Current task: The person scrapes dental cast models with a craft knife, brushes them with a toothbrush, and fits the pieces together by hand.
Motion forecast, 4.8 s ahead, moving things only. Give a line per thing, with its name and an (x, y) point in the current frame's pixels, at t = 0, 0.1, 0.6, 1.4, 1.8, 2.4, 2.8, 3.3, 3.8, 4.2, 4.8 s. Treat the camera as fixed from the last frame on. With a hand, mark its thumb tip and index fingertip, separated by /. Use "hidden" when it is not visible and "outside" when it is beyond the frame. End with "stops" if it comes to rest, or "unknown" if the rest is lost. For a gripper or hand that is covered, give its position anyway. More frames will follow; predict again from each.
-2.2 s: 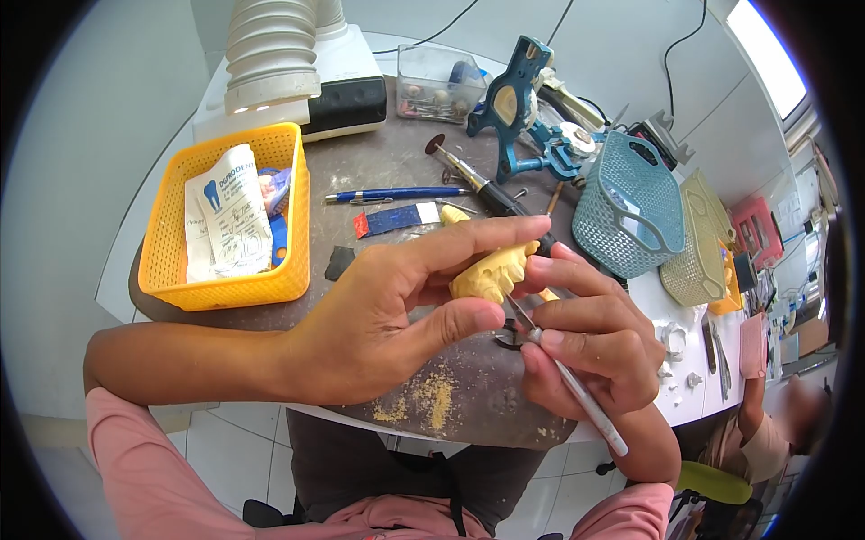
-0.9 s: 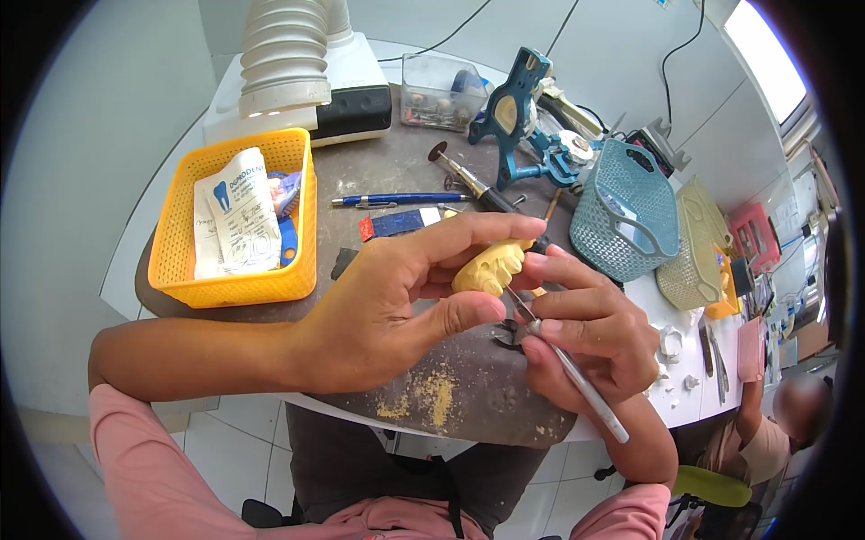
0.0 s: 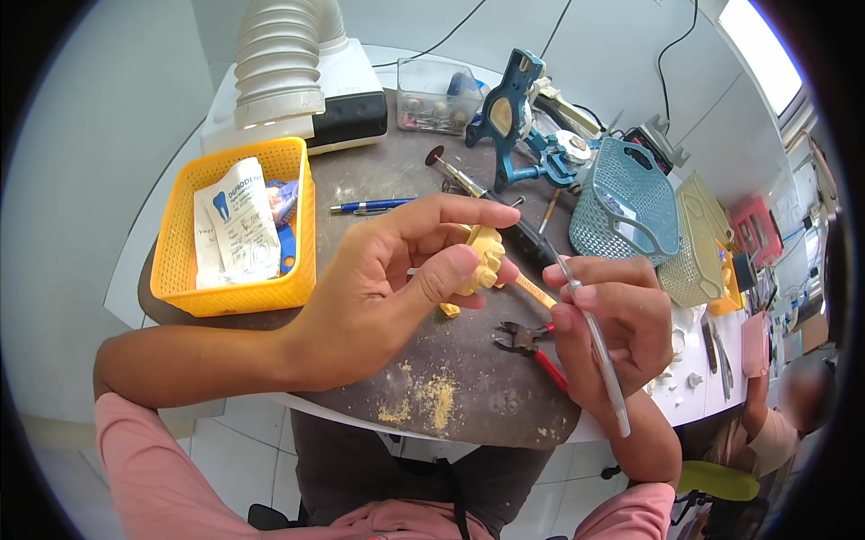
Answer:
silver craft knife: (595, 335) (595, 341) (577, 370) (552, 369) (543, 373) (547, 367) (540, 366) (603, 354) (641, 332) (569, 351) (556, 352)
left hand: (484, 269)/(503, 206) (482, 260)/(501, 202) (491, 286)/(492, 217) (490, 299)/(478, 241) (489, 303)/(479, 247) (486, 298)/(474, 242) (490, 301)/(473, 247) (478, 268)/(466, 209) (474, 243)/(464, 203) (473, 250)/(479, 214) (470, 250)/(495, 229)
right hand: (540, 310)/(583, 288) (540, 310)/(583, 286) (527, 330)/(560, 318) (508, 328)/(535, 328) (503, 338)/(527, 332) (505, 332)/(528, 331) (501, 323)/(529, 326) (563, 306)/(579, 284) (667, 338)/(613, 271) (527, 318)/(556, 311) (519, 313)/(537, 311)

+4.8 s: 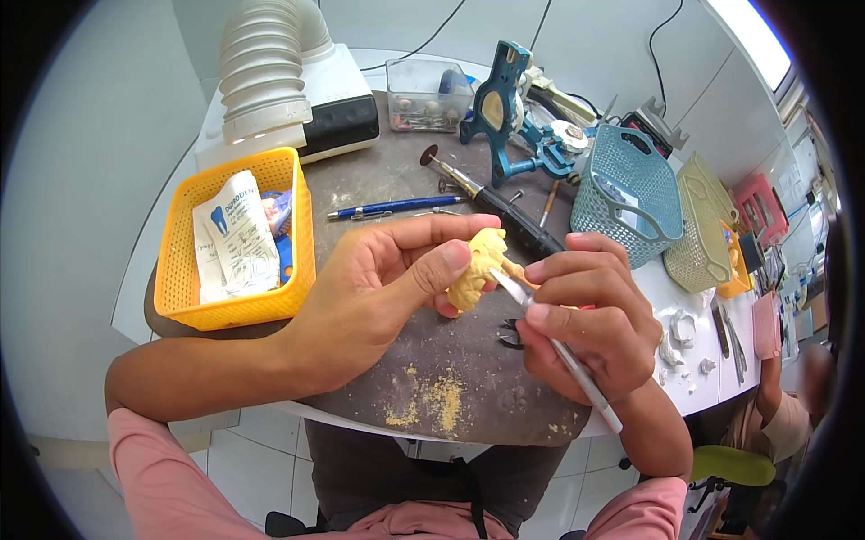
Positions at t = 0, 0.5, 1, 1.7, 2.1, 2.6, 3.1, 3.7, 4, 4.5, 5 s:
yellow upper dental cast: (478, 266) (481, 265) (431, 219) (455, 206) (452, 212) (450, 209) (462, 226) (462, 231) (447, 218) (450, 219) (463, 218)
silver craft knife: (558, 348) (568, 345) (554, 288) (568, 304) (596, 300) (605, 299) (606, 288) (564, 339) (492, 422) (550, 400) (592, 358)
orange toothbrush: (520, 275) (520, 275) (500, 260) (501, 252) (531, 237) (539, 231) (561, 209) (527, 277) (534, 281) stops
left hand: (464, 249)/(490, 226) (464, 243)/(492, 222) (411, 196)/(447, 177) (449, 242)/(444, 173) (447, 238)/(449, 176) (453, 234)/(465, 186) (449, 218)/(476, 202) (435, 204)/(486, 204) (417, 189)/(476, 189) (419, 194)/(477, 190) (437, 217)/(473, 179)
right hand: (519, 310)/(536, 308) (527, 305)/(545, 297) (526, 271)/(532, 254) (536, 280)/(535, 251) (546, 261)/(552, 234) (555, 252)/(565, 229) (569, 236)/(580, 221) (546, 303)/(553, 293) (480, 408)/(473, 401) (491, 414)/(498, 375) (528, 326)/(559, 297)

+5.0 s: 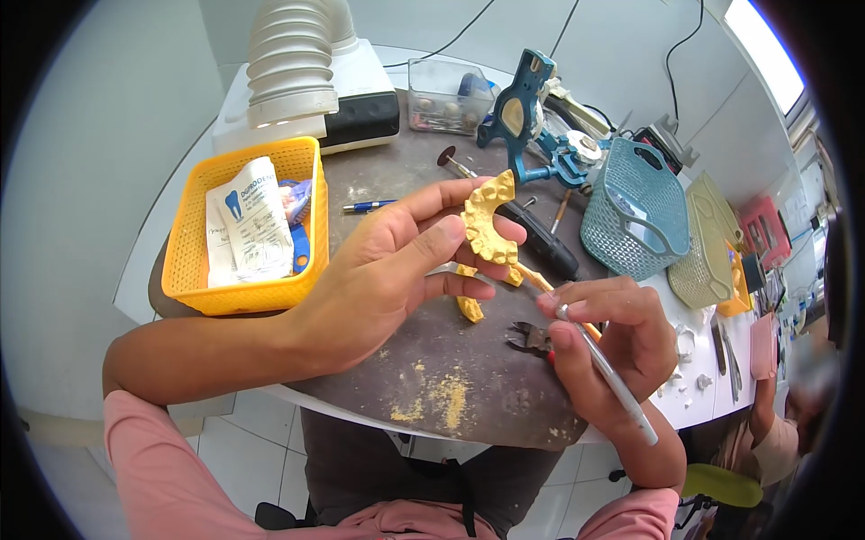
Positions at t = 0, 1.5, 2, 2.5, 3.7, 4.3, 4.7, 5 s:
yellow upper dental cast: (484, 219) (502, 291) (496, 296) (504, 281) (503, 279) (379, 410) (342, 389) (345, 385)
silver craft knife: (600, 362) (590, 367) (584, 368) (593, 359) (620, 369) (590, 529) (510, 430) (498, 441)
left hand: (461, 215)/(494, 182) (491, 282)/(524, 251) (485, 281)/(522, 262) (490, 276)/(523, 238) (487, 267)/(522, 225) (377, 425)/(333, 370) (353, 408)/(301, 373) (352, 403)/(301, 371)
right hand: (540, 328)/(572, 301) (533, 323)/(565, 317) (526, 324)/(556, 318) (542, 329)/(569, 313) (591, 312)/(611, 292) (559, 462)/(571, 432) (493, 403)/(478, 387) (463, 424)/(472, 406)

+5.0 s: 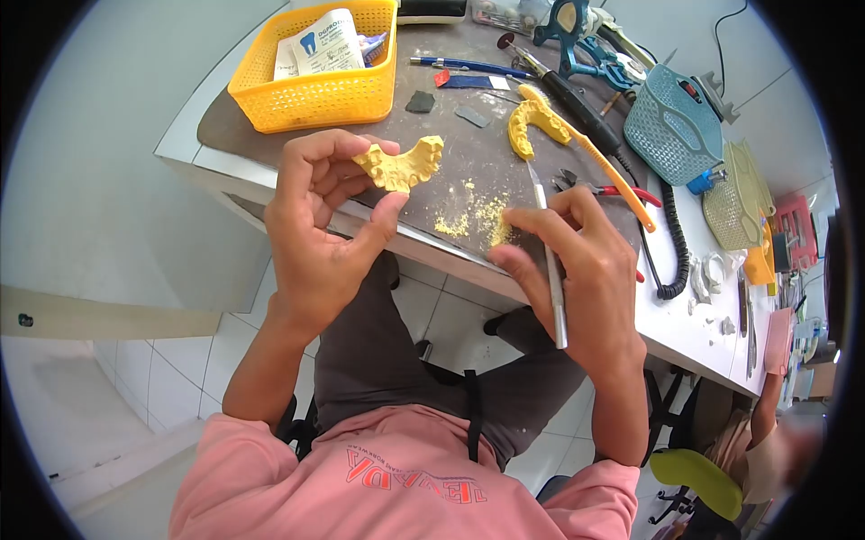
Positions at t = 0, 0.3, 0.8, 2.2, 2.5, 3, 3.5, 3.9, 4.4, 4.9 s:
yellow upper dental cast: (400, 167) (399, 171) (396, 176) (426, 201) (454, 221) (406, 239) (365, 218) (368, 215) (377, 218) (413, 204)
silver craft knife: (550, 258) (547, 249) (555, 223) (579, 250) (552, 258) (601, 259) (497, 134) (479, 131) stops
right hand: (510, 250)/(522, 228) (499, 241)/(513, 230) (511, 202)/(524, 195) (513, 212)/(529, 179) (478, 244)/(501, 205) (543, 249)/(565, 203) (515, 112)/(497, 88) (526, 238)/(525, 229) (506, 235)/(504, 225) (520, 229)/(522, 212)

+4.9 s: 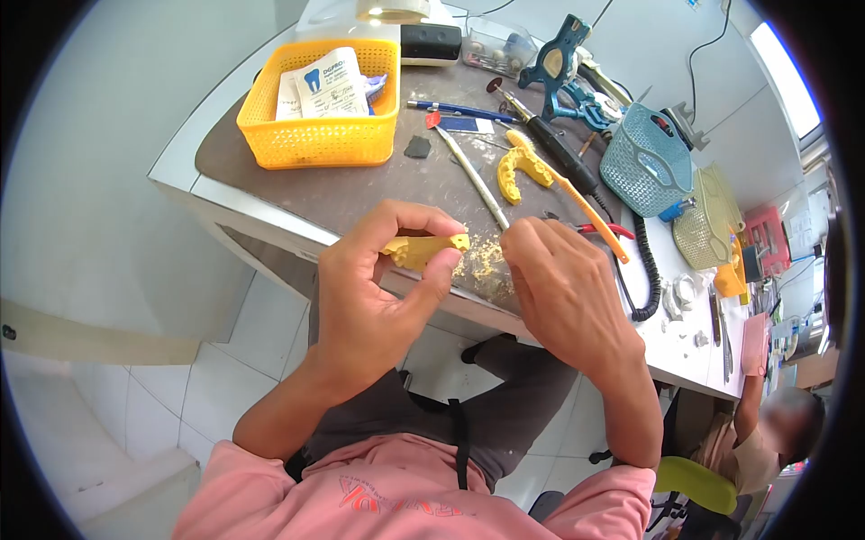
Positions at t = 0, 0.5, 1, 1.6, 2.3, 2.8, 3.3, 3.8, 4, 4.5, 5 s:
yellow upper dental cast: (422, 250) (444, 257) (444, 257) (442, 256) (436, 255) (426, 251) (431, 252) (433, 254) stops
left hand: (449, 260)/(445, 231) (466, 272)/(451, 224) (464, 273)/(448, 221) (459, 272)/(445, 217) (465, 266)/(449, 220) (459, 269)/(437, 224) (468, 274)/(442, 213) (471, 272)/(446, 214) (472, 274)/(448, 214) (473, 279)/(455, 222) (471, 280)/(448, 218)
right hand: (512, 269)/(514, 255) (514, 252)/(533, 254) (500, 257)/(502, 247) (498, 259)/(481, 239) (486, 274)/(487, 245) (473, 272)/(475, 253) (494, 270)/(505, 242) (503, 276)/(509, 254) (527, 258)/(517, 225) (510, 291)/(479, 266) (553, 208)/(553, 205)

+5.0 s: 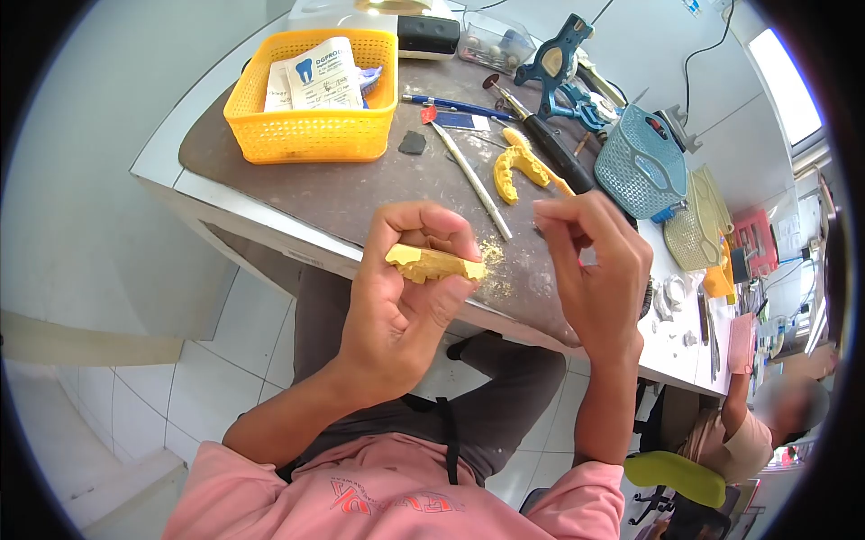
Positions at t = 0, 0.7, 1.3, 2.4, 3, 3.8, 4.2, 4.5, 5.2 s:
yellow upper dental cast: (434, 265) (403, 251) (427, 256) (410, 257) (396, 237) (361, 226) (410, 260) (439, 284) (436, 273)
silver craft knife: (473, 178) (473, 178) (473, 178) (473, 178) (473, 178) (550, 214) (593, 378) (551, 375) (520, 334)
left hand: (473, 286)/(450, 220) (443, 257)/(421, 204) (458, 273)/(433, 210) (450, 273)/(422, 252) (438, 254)/(418, 216) (404, 223)/(387, 200) (450, 266)/(433, 236) (475, 291)/(461, 261) (467, 285)/(454, 253)
right hand: (555, 212)/(556, 208) (505, 252)/(510, 245) (481, 251)/(493, 237) (488, 302)/(486, 265) (536, 203)/(543, 210) (552, 221)/(524, 189) (564, 343)/(569, 332) (544, 352)/(555, 350) (474, 289)/(513, 295)

